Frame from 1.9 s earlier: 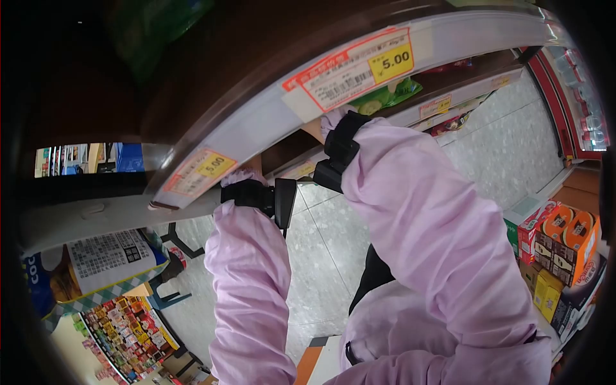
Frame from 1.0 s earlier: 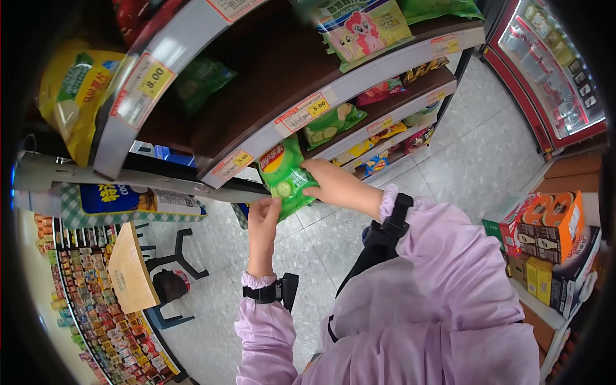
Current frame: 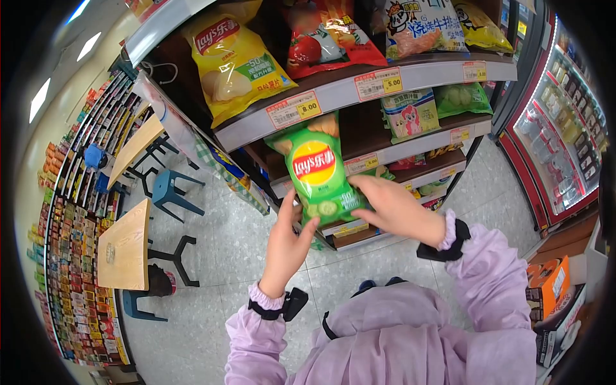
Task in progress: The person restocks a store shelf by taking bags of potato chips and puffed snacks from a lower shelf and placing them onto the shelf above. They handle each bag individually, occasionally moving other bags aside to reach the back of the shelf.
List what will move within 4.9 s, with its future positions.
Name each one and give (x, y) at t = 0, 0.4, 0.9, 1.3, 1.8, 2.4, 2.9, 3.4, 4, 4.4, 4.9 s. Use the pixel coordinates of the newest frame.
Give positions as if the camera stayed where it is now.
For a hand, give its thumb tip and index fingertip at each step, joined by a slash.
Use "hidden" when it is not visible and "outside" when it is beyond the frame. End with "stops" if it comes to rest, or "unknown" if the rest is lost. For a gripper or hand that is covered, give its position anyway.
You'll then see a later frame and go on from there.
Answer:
small green Lay's chip bag: (320, 171) (302, 144) (298, 145) (299, 147) (299, 155) stops
green Lay's chip bag with black top: hidden hidden hidden hidden hidden hidden hidden hidden (346, 199) (328, 223) (322, 224)
left hand: (315, 222)/(293, 190) (294, 165)/(275, 141) (298, 162)/(276, 139) (302, 166)/(275, 140) (336, 180)/(335, 174) (355, 192)/(350, 182) (354, 185)/(350, 178) (354, 185)/(350, 180) (343, 207)/(330, 194) (333, 243)/(319, 225) (331, 254)/(309, 232)
right hand: (357, 213)/(354, 181) (325, 160)/(324, 133) (315, 155)/(315, 133) (322, 158)/(320, 132) (349, 173)/(347, 161) (382, 181)/(381, 173) (374, 171)/(373, 166) (375, 173)/(373, 168) (356, 195)/(355, 182) (348, 231)/(350, 216) (351, 237)/(347, 209)

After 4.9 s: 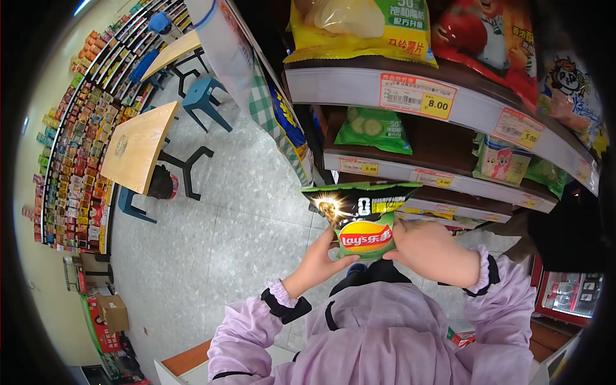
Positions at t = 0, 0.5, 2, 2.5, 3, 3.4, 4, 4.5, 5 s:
green Lay's chip bag with black top: (364, 224) (426, 170) (446, 140) (443, 142) (444, 143) (433, 141) hidden hidden hidden
left hand: (357, 259)/(345, 223) (409, 205)/(376, 157) (404, 129)/(400, 113) unknown
right hand: (390, 259)/(400, 227) (444, 196)/(449, 168) (472, 134)/(474, 134) (477, 133)/(482, 129) (477, 140)/(477, 132) (465, 129)/(466, 121) (462, 133)/(464, 121) (458, 124)/(460, 111) (458, 121)/(459, 107)

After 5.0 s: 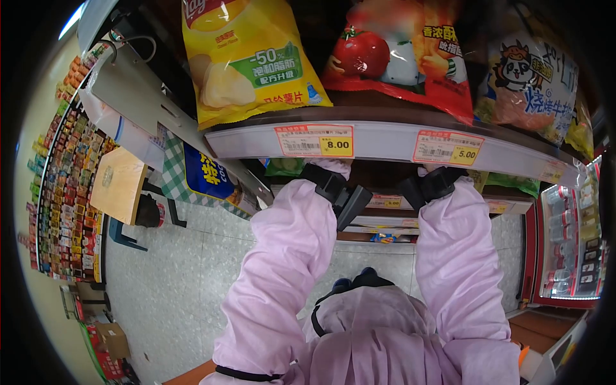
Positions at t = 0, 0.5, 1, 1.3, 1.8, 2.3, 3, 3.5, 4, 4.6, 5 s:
green Lay's chip bag with black top: hidden hidden hidden hidden hidden hidden (368, 205) (360, 220) (360, 248) (346, 284) (367, 229)
left hand: (351, 143)/(353, 135) (374, 134)/(379, 121) (346, 215)/(353, 199) (337, 242)/(342, 235) (344, 206)/(347, 199) (364, 179)/(363, 170) (355, 195)/(355, 187) (351, 212)/(342, 212) (347, 263)/(345, 259) (332, 318)/(329, 294) (350, 278)/(339, 237)
right hand: (401, 139)/(402, 124) (387, 137)/(388, 121) (373, 215)/(373, 202) (359, 246)/(359, 240) (381, 203)/(384, 194) (386, 188)/(389, 182) (379, 192)/(382, 186) (374, 216)/(383, 205) (375, 272)/(387, 256) (381, 333)/(393, 307) (403, 281)/(413, 252)

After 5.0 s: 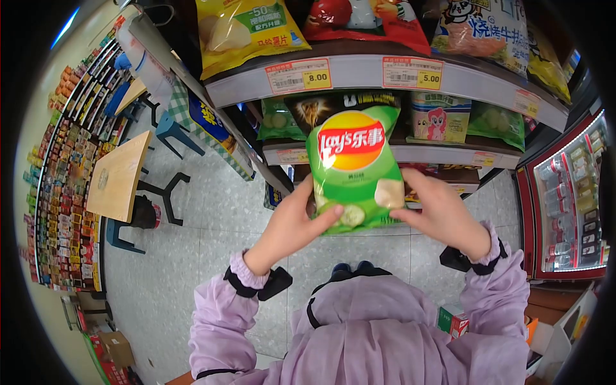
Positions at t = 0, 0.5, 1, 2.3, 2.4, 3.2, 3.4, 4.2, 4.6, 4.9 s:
green Lay's chip bag with black top: (353, 162) (369, 122) (365, 115) stops
left hand: (342, 214)/(328, 177) (342, 135)/(328, 110) (339, 122)/(328, 96) (343, 134)/(339, 98) (342, 138)/(346, 109) (364, 174)/(369, 167) (365, 174)/(369, 167) (360, 185)/(362, 180) (356, 200)/(358, 194) (352, 206)/(354, 199)
right hand: (397, 216)/(402, 184) (401, 139)/(404, 115) (393, 120)/(400, 97) (409, 149)/(409, 121) (406, 154)/(404, 128) (397, 184)/(395, 175) (397, 183)/(395, 175) (393, 199)/(392, 192) (387, 211)/(387, 205) (379, 218)/(379, 211)

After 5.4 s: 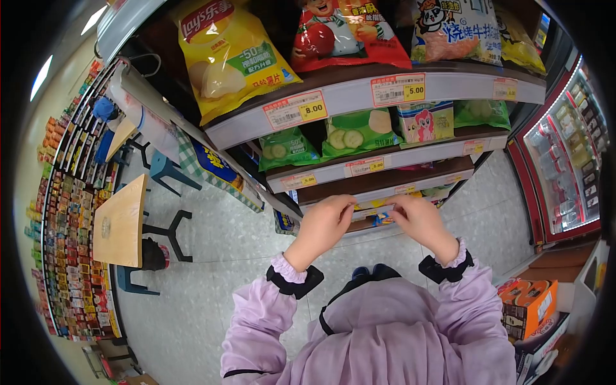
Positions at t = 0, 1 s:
left hand: (351, 210)/(352, 199) (464, 126)/(455, 100)
right hand: (391, 214)/(390, 205) (491, 100)/(496, 92)

